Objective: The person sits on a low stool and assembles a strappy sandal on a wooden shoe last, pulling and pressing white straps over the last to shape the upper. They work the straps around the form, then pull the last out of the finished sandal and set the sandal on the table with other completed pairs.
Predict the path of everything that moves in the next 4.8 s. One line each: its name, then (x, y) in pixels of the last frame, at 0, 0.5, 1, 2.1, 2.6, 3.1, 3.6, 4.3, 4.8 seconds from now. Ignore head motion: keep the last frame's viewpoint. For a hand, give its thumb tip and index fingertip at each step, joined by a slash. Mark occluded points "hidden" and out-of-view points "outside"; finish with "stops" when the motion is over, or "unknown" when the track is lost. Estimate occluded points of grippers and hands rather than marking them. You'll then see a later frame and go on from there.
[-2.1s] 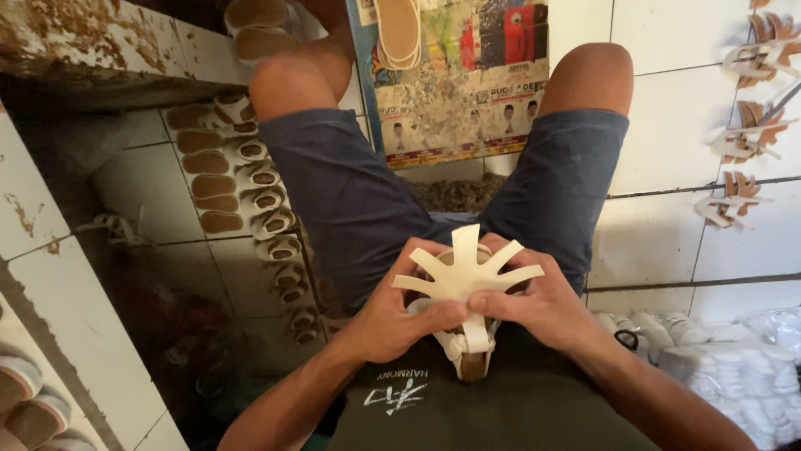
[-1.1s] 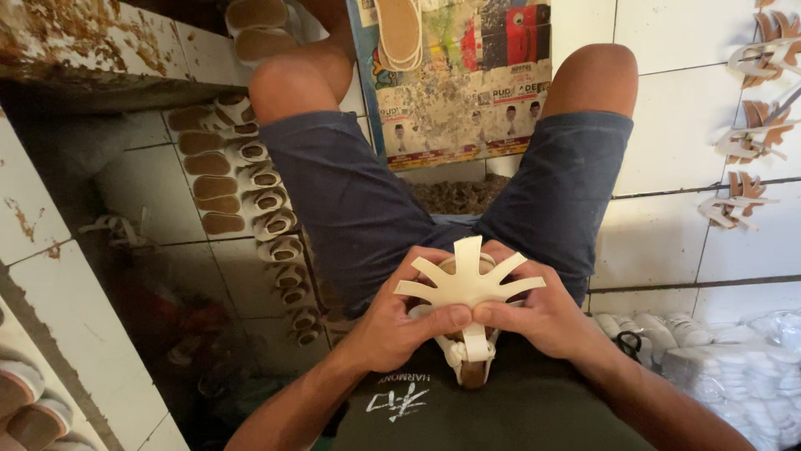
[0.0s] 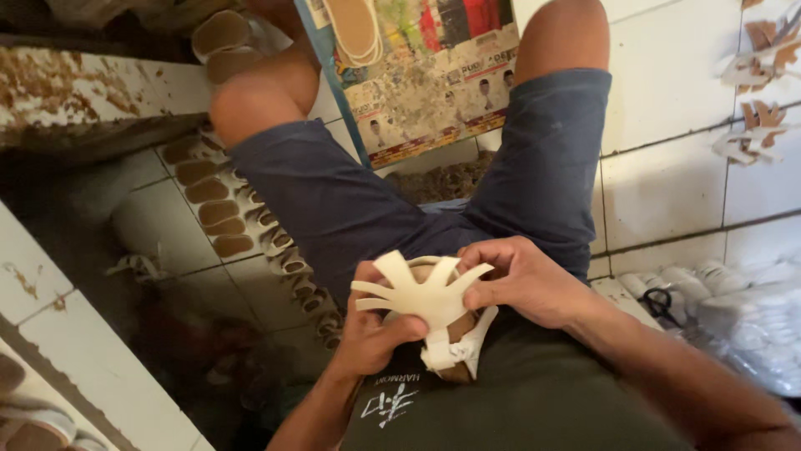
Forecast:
white strappy sandal on wooden last: (438, 316) (425, 316) (420, 340) (490, 301) (491, 291) (454, 274) (506, 297) (466, 304) (466, 321)
left hand: (424, 324)/(403, 270) (399, 327)/(387, 269) (404, 357)/(390, 287) (473, 300)/(459, 275) (443, 264)/(456, 261) (412, 248)/(427, 235) (459, 271)/(470, 273) (434, 316)/(428, 221) (466, 304)/(457, 263)
right hand: (467, 298)/(460, 280) (465, 282)/(453, 289) (450, 309)/(433, 280) (510, 296)/(485, 259) (517, 274)/(497, 224) (464, 259)/(452, 218) (543, 283)/(506, 242) (474, 315)/(470, 207) (477, 251)/(481, 248)

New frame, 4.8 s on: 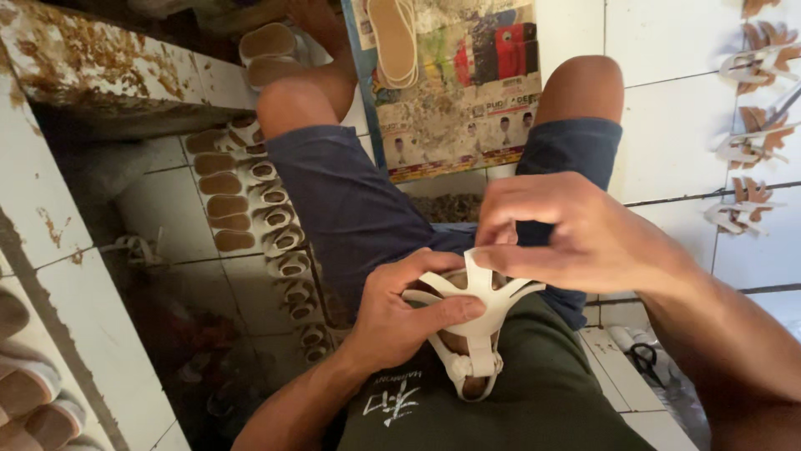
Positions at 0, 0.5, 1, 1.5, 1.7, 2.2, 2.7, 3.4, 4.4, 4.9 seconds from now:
white strappy sandal on wooden last: (472, 326) (473, 331) (473, 334) (473, 337) (476, 339) (481, 373) (458, 322) (447, 340) (461, 332) (487, 374)
left hand: (473, 310)/(468, 273) (469, 320)/(455, 257) (470, 327)/(469, 281) (476, 336)/(470, 284) (480, 354)/(469, 302) (474, 399)/(473, 343) (438, 312)/(436, 268) (423, 338)/(426, 288) (449, 323)/(449, 276) (480, 400)/(489, 328)
right hand: (491, 259)/(494, 258) (472, 262)/(489, 269) (500, 286)/(491, 260) (517, 309)/(496, 283) (512, 330)/(497, 302) (515, 376)/(496, 346) (514, 289)/(476, 255) (466, 297)/(437, 264) (482, 270)/(478, 280) (517, 343)/(436, 250)

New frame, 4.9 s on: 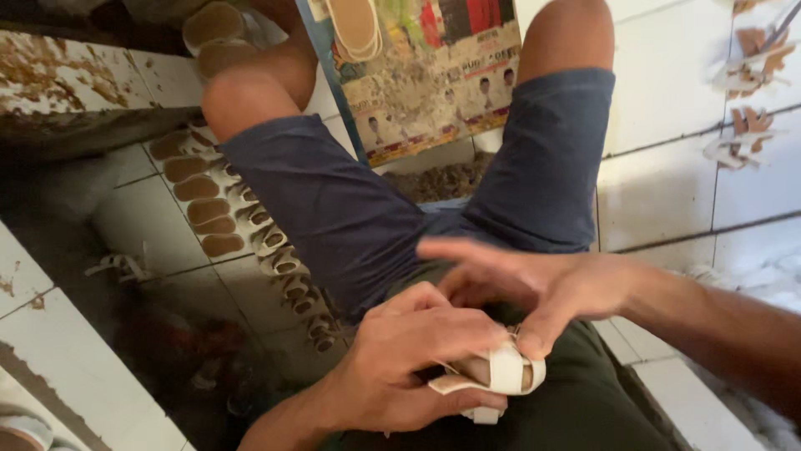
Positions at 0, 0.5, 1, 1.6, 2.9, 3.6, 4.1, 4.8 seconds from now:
white strappy sandal on wooden last: (493, 373) (487, 320) (489, 342) (475, 343) (424, 190) (424, 169) (448, 87) (320, 171)
left hand: (488, 400)/(490, 327) (452, 316)/(442, 290) (459, 303)/(532, 234) (442, 302)/(449, 303) (395, 191)/(398, 155) (421, 212)/(390, 153) (452, 154)/(422, 139) (324, 179)/(312, 166)
right hand: (522, 340)/(424, 240) (516, 296)/(522, 170) (532, 334)/(501, 195) (506, 339)/(491, 199) (462, 231)/(472, 173) (462, 216)/(475, 154) (495, 131)/(484, 114) (324, 173)/(312, 163)

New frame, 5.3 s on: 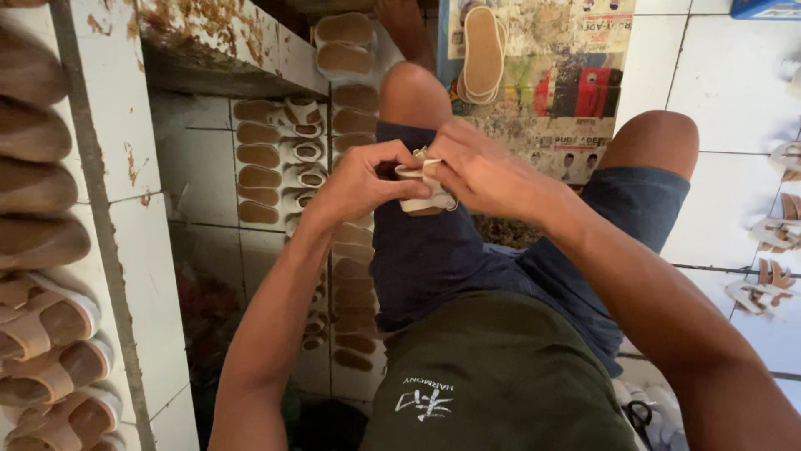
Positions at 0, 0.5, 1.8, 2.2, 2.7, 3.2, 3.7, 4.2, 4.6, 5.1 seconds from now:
white strappy sandal on wooden last: (428, 185) (428, 187) (448, 211) (448, 213) (479, 208) (457, 169) (480, 176) (486, 188) (441, 196) (436, 205)
left hand: (424, 190)/(415, 179) (422, 186)/(413, 178) (433, 239)/(417, 224) (434, 242)/(413, 225) (447, 244)/(429, 230) (418, 202)/(475, 192) (431, 209)/(482, 202) (441, 213)/(436, 210) (429, 221)/(414, 202) (429, 229)/(418, 213)
right hand: (430, 176)/(436, 166) (432, 176)/(428, 161) (439, 228)/(438, 179) (435, 191)/(434, 185) (480, 168)/(454, 139) (456, 118)/(439, 133) (473, 140)/(479, 140) (496, 174)/(492, 133) (434, 184)/(423, 161) (440, 195)/(430, 186)

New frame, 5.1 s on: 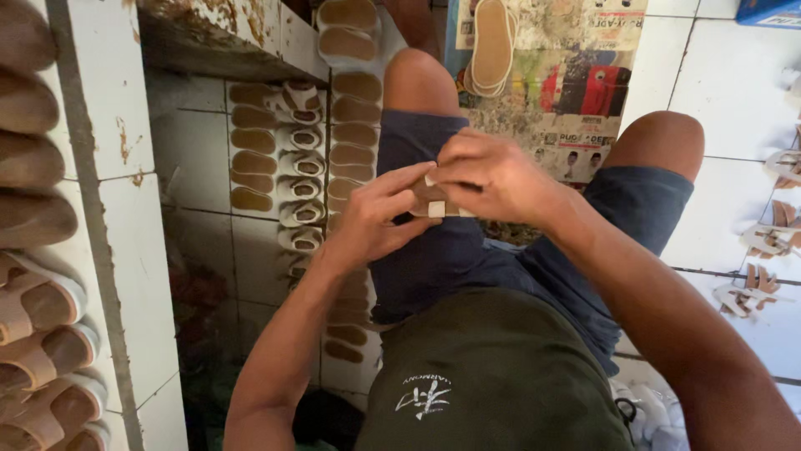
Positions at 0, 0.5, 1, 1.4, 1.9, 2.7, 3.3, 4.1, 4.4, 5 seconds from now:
white strappy sandal on wooden last: (441, 198) (457, 206) (493, 135) (520, 132) (510, 166) (495, 257) (497, 273) (500, 186) (500, 190) (527, 225)
left hand: (432, 222)/(422, 205) (433, 228)/(415, 217) (488, 193)/(453, 161) (494, 175)/(487, 109) (489, 167)/(502, 131) (480, 230)/(494, 225) (501, 251)/(503, 244) (456, 146)/(524, 134) (463, 156)/(517, 137) (526, 259)/(526, 202)
right hand: (445, 187)/(436, 178) (439, 194)/(424, 164) (532, 174)/(543, 118) (530, 171)/(544, 111) (538, 184)/(549, 127) (513, 229)/(491, 207) (506, 255)/(504, 238) (528, 255)/(519, 258) (529, 236)/(494, 258) (543, 173)/(508, 187)

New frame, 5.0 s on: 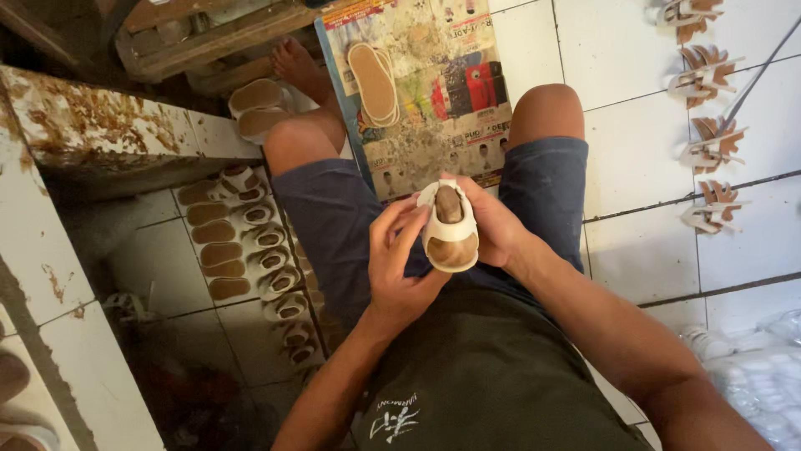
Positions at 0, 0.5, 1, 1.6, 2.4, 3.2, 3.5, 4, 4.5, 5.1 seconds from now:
white strappy sandal on wooden last: (448, 225) (392, 210) (392, 232) (277, 219) (272, 242) (320, 194) (417, 159) (444, 108) stops
white strappy sandal: (240, 183) (240, 183) (240, 183) (240, 183) (240, 183) (240, 183) (240, 183) (240, 183) (240, 197) (242, 207)
left hand: (455, 257)/(427, 209) (371, 210)/(347, 161) (384, 207)/(380, 171) (277, 244)/(269, 223) (291, 252)/(281, 243) (382, 211)/(345, 200) (430, 200)/(404, 168) (261, 169)/(267, 156) (236, 174)/(224, 181) (255, 227)/(223, 220)
right hand: (451, 175)/(427, 197) (448, 218)/(423, 217) (397, 240)/(412, 197) (461, 187)/(454, 179) (449, 212)/(448, 203) (397, 247)/(400, 177) (458, 174)/(460, 174) (479, 116)/(488, 90) (578, 139)/(585, 121) (500, 146)/(503, 123)

